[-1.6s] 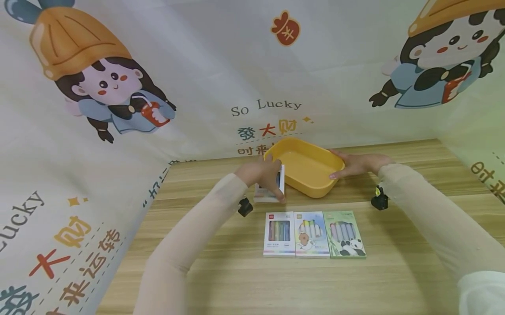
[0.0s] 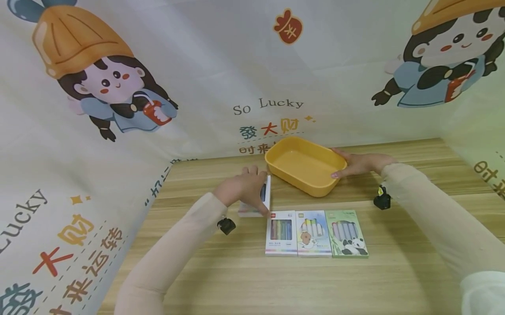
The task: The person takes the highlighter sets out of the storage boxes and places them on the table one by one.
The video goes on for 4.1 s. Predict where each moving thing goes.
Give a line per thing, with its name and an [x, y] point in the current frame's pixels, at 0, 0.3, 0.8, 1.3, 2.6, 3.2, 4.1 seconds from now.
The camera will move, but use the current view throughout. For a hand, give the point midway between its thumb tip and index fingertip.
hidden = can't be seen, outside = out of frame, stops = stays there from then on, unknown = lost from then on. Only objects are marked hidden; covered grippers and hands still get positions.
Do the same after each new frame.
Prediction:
white box of dark-colored highlighters: [255, 196] [254, 200] [252, 206] [252, 212] [250, 228] stops
left hand: [261, 192] [261, 196] [260, 200] [259, 207] [258, 223] stops

